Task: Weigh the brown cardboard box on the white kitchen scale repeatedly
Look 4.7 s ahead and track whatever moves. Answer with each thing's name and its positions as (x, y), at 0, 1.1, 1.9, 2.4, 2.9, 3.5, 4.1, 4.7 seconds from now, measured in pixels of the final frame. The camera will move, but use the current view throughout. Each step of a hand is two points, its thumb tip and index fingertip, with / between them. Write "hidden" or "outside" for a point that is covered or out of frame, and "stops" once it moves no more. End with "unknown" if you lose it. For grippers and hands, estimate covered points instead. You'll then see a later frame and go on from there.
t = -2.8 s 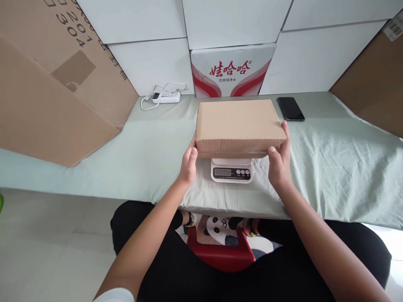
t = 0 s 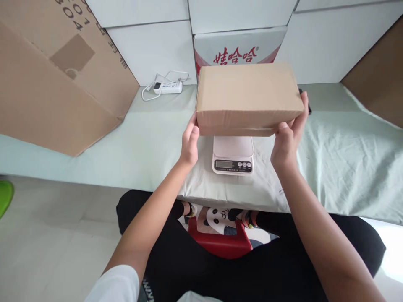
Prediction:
brown cardboard box: (247, 100) (236, 101) (237, 101) (237, 93) (243, 123) stops
left hand: (195, 124)/(204, 108) (203, 107)/(208, 106) (203, 107)/(208, 105) (200, 107)/(206, 100) (199, 144)/(207, 128) stops
right hand: (277, 127)/(301, 91) (257, 111)/(268, 94) (259, 110)/(269, 95) (257, 109)/(275, 84) (265, 146)/(286, 118) (268, 148)/(283, 123) stops

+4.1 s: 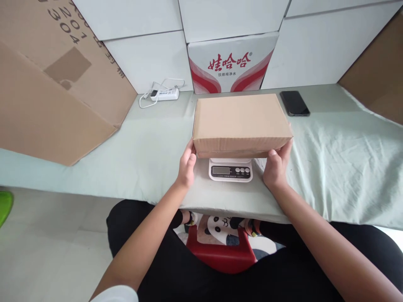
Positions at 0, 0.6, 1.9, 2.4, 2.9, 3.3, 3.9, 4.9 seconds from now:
brown cardboard box: (241, 126) (240, 126) (237, 96) (235, 105) (235, 106) (234, 105) (235, 100) (235, 97)
left hand: (191, 153)/(200, 135) (191, 152)/(199, 135) (195, 107)/(205, 106) (202, 111)/(209, 112) (195, 112)/(198, 110) (199, 112)/(207, 110) (199, 113)/(204, 105) (199, 115)/(204, 108)
right hand: (268, 152)/(282, 122) (266, 153)/(281, 123) (261, 111)/(275, 86) (256, 114)/(266, 96) (259, 113)/(273, 93) (255, 113)/(266, 96) (257, 115)/(278, 88) (259, 115)/(278, 89)

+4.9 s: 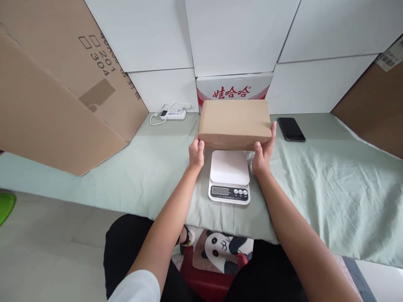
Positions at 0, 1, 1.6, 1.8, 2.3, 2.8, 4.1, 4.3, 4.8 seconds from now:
brown cardboard box: (234, 125) (233, 127) (237, 152) (237, 152) (238, 153) (238, 152) (239, 117) (234, 125) (232, 131)
left hand: (202, 140)/(207, 131) (198, 142)/(205, 131) (193, 169)/(205, 157) (193, 168)/(204, 155) (194, 169)/(202, 153) (194, 170)/(199, 152) (182, 143)/(196, 128) (196, 133)/(204, 128) (198, 134)/(206, 133)
right hand: (255, 143)/(272, 121) (256, 143)/(272, 121) (265, 171)/(277, 147) (265, 170)/(276, 147) (272, 172)/(276, 149) (275, 173)/(277, 149) (275, 147)/(284, 113) (257, 138)/(271, 114) (254, 138)/(262, 121)

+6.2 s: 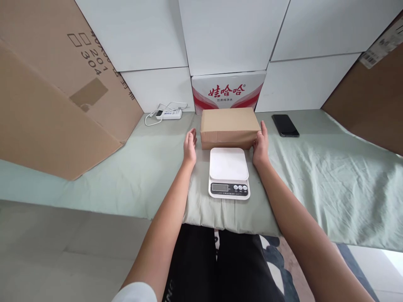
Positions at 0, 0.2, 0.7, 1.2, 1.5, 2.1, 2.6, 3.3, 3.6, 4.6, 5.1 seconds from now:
brown cardboard box: (230, 128) (230, 128) (229, 128) (230, 121) (237, 141) (235, 146) (236, 147) (235, 121) (231, 123) (230, 127) (229, 127)
left hand: (189, 129)/(196, 128) (188, 129)/(196, 128) (195, 131)/(204, 131) (195, 136)/(200, 126) (192, 161)/(201, 146) (191, 166)/(198, 151) (189, 165)/(196, 149) (189, 138)/(200, 132) (199, 132)/(204, 129) stops
right hand: (257, 132)/(260, 122) (257, 132)/(258, 123) (255, 133)/(253, 125) (253, 136)/(263, 115) (264, 163)/(277, 137) (265, 165)/(273, 142) (274, 163)/(279, 140) (263, 142)/(275, 116) (249, 136)/(261, 116) (249, 136)/(260, 120) (250, 136)/(258, 119)

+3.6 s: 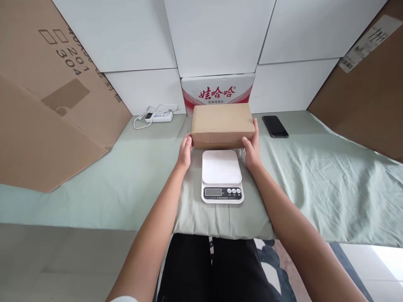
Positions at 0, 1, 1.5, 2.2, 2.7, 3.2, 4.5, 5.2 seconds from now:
brown cardboard box: (222, 126) (221, 130) (221, 130) (221, 130) (221, 130) (221, 130) (232, 150) (230, 151)
left hand: (190, 136)/(196, 133) (190, 136)/(197, 133) (190, 136)/(196, 133) (190, 139)/(195, 135) (191, 140)/(196, 137) (191, 140)/(196, 136) (190, 178)/(194, 157) (180, 177)/(181, 155)
right hand: (241, 138)/(252, 119) (241, 138)/(251, 122) (241, 138)/(248, 122) (242, 140)/(250, 124) (240, 138)/(245, 124) (241, 139)/(246, 125) (253, 174)/(270, 148) (260, 172)/(274, 145)

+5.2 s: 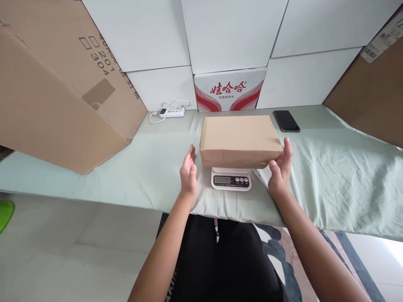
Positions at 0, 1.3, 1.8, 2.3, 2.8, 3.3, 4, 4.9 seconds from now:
brown cardboard box: (240, 142) (242, 124) (231, 123) (231, 122) (230, 123) (230, 123) (240, 114) (238, 141)
left hand: (194, 163)/(193, 145) (196, 143)/(202, 133) (203, 130)/(206, 129) (204, 131)/(206, 130) (203, 132)/(204, 128) (204, 131)/(205, 127) (205, 138)/(208, 125) (200, 162)/(201, 145)
right hand: (268, 161)/(283, 136) (273, 147)/(284, 120) (249, 132)/(258, 114) (248, 130)/(257, 115) (250, 130)/(258, 113) (251, 130)/(258, 115) (261, 138)/(279, 110) (262, 164)/(278, 140)

